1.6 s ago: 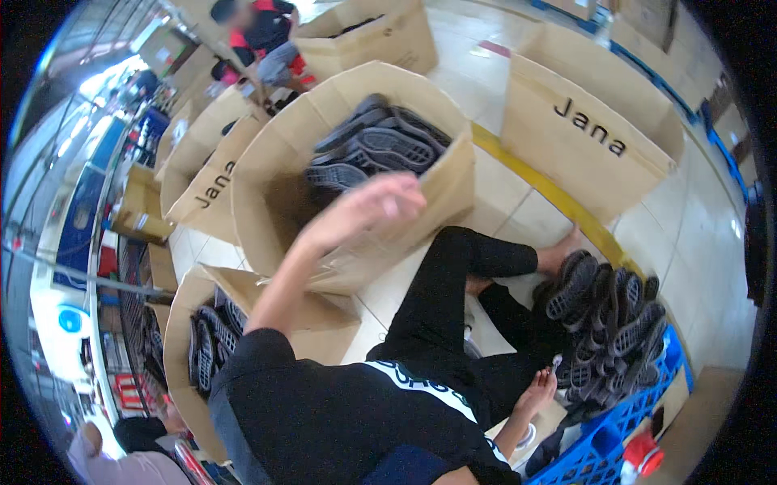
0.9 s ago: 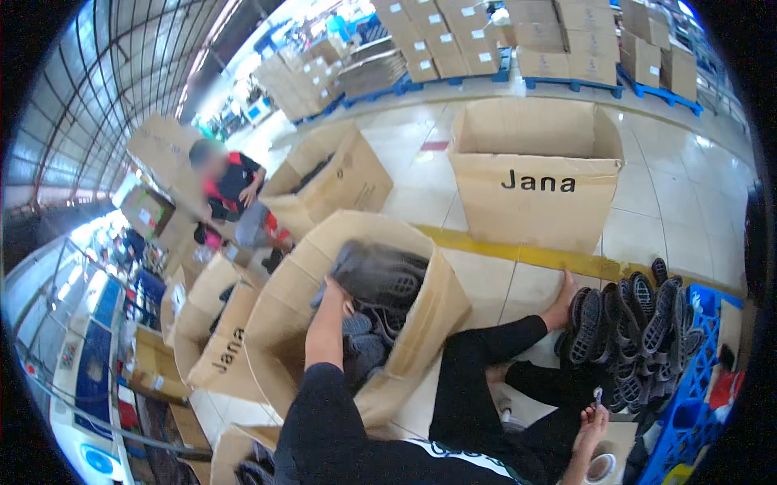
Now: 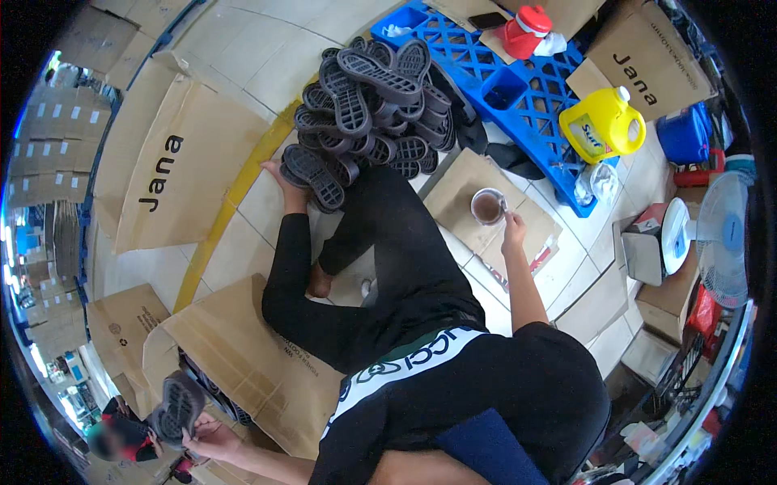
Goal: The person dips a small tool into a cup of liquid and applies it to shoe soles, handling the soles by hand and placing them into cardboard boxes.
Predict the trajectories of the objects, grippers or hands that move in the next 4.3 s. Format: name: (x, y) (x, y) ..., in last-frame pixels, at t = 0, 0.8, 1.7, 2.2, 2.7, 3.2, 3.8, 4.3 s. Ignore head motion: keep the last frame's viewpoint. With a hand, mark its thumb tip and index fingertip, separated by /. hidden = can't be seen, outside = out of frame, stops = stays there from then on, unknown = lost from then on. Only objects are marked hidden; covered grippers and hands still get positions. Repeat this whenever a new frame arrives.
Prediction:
dark rubber shoe sole: (177, 406) (306, 294) (318, 292) stops
small applicator tool: (503, 207) (497, 248) (494, 216) (523, 211) (521, 231) stops
left hand: (186, 433)/(181, 417) (293, 307)/(304, 291) (308, 306)/(311, 283) (307, 305)/(310, 283) (305, 303)/(310, 283) (310, 303)/(313, 280) (312, 302)/(316, 280) (311, 303)/(318, 285)
right hand: (510, 210)/(506, 214) (493, 252)/(491, 249) (500, 222)/(498, 224) (530, 215)/(526, 215) (526, 235)/(523, 235) stops

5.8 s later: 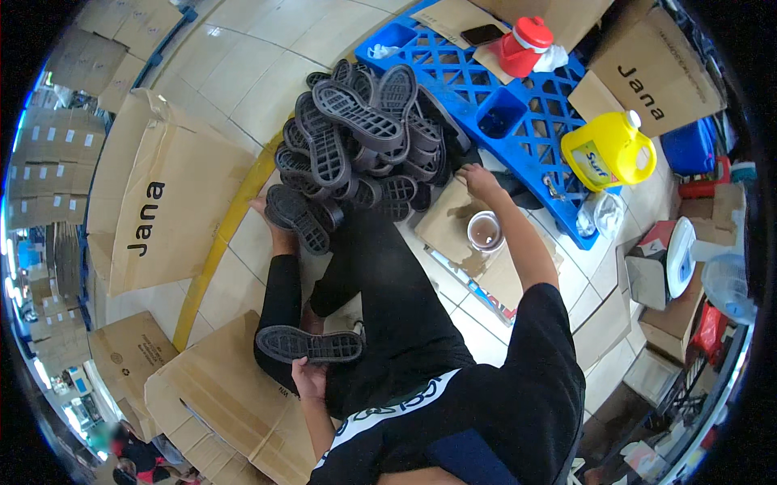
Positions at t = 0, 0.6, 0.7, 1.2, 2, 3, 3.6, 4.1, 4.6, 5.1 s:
dark rubber shoe sole: (310, 346) (310, 344) (310, 344) (309, 343) (301, 326) (297, 328) (297, 328) (299, 327) stops
plastic cup of brown liquid: (484, 230) (484, 230) (484, 230) (484, 230) (484, 230) (503, 265) (528, 291) (526, 289) (545, 299) (527, 311)
stained cardboard sheet: (486, 242) (484, 250) (486, 253) (488, 267) stops
left hand: (303, 358)/(307, 341) (306, 357)/(308, 342) (305, 358)/(307, 342) (304, 358)/(306, 343) (293, 338)/(298, 322) (291, 341)/(296, 325) stops
right hand: (470, 181)/(460, 173) (463, 190)/(454, 186) (466, 194)/(459, 190) (471, 209)/(461, 202) (497, 277)/(523, 256) (497, 261)/(514, 225) (517, 287)/(543, 257) (512, 288)/(539, 260) (539, 292)/(567, 266) (521, 304)/(550, 280)

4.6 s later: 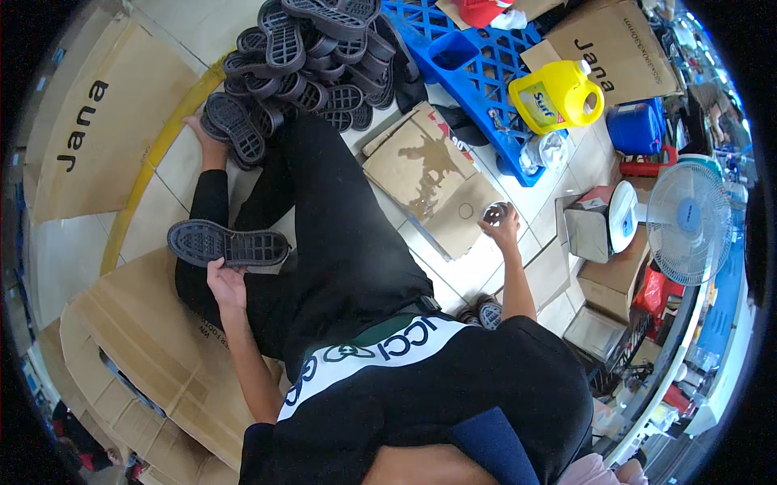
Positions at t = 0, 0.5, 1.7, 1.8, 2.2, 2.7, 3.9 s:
plastic cup of brown liquid: (495, 215) (477, 227) (486, 224) (490, 221) (472, 213) (466, 212) (489, 96)
right hand: (481, 225)/(511, 202) (463, 238)/(493, 215) (472, 235)/(502, 211) (475, 231)/(507, 209) (461, 223)/(489, 199) (455, 227)/(479, 200) (473, 105)/(501, 84)

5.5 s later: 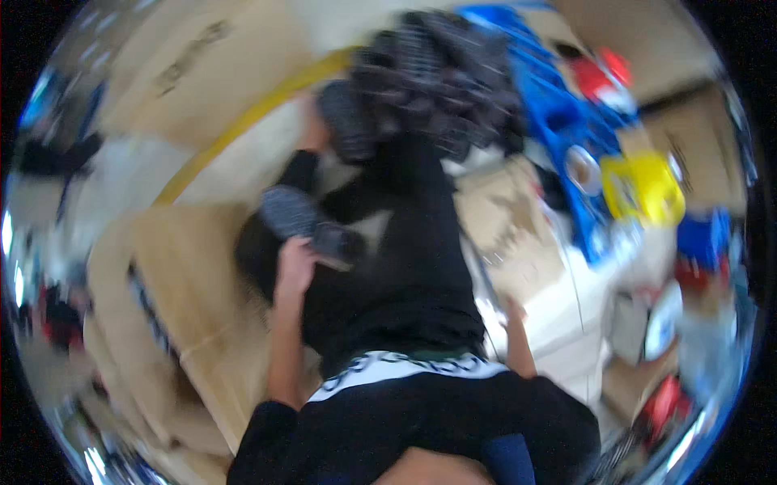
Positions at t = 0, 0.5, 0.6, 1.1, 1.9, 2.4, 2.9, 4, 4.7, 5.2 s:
dark rubber shoe sole: (312, 227) (367, 208) (365, 206) (344, 214) (340, 214) (342, 220) (338, 215) (354, 205) (362, 197) (332, 220)
stained cardboard sheet: (510, 240) (564, 242) (567, 246) (535, 239) (553, 330) (567, 318) stops
left hand: (349, 223)/(355, 219) (359, 215)/(367, 209) (355, 222)/(362, 216) (331, 222)/(341, 217) (328, 223)/(339, 215) (329, 228)/(340, 224) (329, 229)/(338, 226) (354, 213)/(365, 211) (354, 206)/(359, 212) (333, 236)/(339, 232)
right hand: (533, 325)/(542, 321) (548, 169)/(542, 167) (555, 202)/(549, 197) (541, 305)/(540, 302) (529, 373)/(533, 371) (517, 205)/(515, 192) (509, 198)/(511, 187) (510, 173)/(511, 159) (424, 140)/(407, 131) (411, 180)/(413, 165)

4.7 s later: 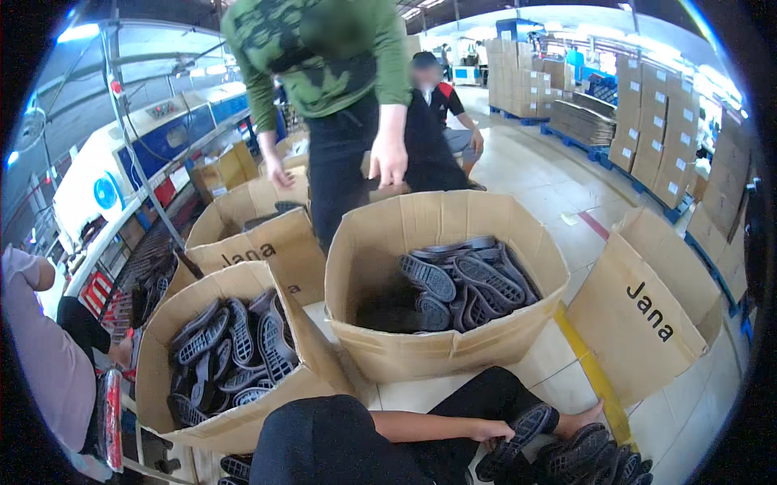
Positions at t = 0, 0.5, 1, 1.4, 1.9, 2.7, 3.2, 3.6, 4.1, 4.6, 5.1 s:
dark rubber shoe sole: (517, 441) (501, 420) (506, 428) (507, 423) (521, 445) outside outside outside outside outside outside
left hand: (510, 436)/(504, 440) (488, 422)/(490, 426) (505, 420)/(503, 425) (505, 413)/(505, 418) (529, 435)/(535, 442) outside outside outside outside outside outside
right hand: (549, 471)/(558, 457) (524, 474)/(536, 472) outside outside outside outside outside outside outside outside outside

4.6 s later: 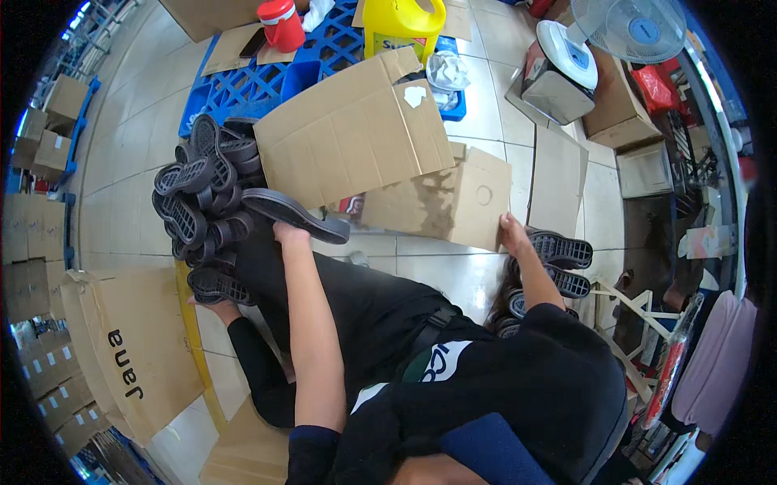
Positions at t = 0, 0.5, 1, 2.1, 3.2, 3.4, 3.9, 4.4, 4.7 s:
dark rubber shoe sole: (296, 215) (319, 216) (346, 207) (281, 345) (293, 372) (286, 360) (275, 367) (265, 372) (268, 362)
plastic cup of brown liquid: (354, 91) (354, 91) (354, 91) (355, 88) (416, 170) (415, 170) (404, 193) stops
plain creased cardboard sheet: (354, 130) (386, 161) (415, 178) (383, 187) stops
left hand: (275, 206)/(283, 192) (295, 211)/(300, 204) (309, 190)/(317, 203) (255, 359)/(269, 343) (277, 386)/(276, 370) (269, 386)/(266, 358) (263, 397)/(257, 358) (259, 394)/(253, 361) (268, 385)/(264, 358)
right hand: (499, 214)/(494, 209) (472, 184)/(479, 185) (488, 187)/(489, 185) (356, 109)/(361, 63) (417, 192)/(422, 147) (406, 180)/(409, 144) (258, 292)/(257, 295) (272, 325)/(274, 323) (265, 307)/(257, 301)

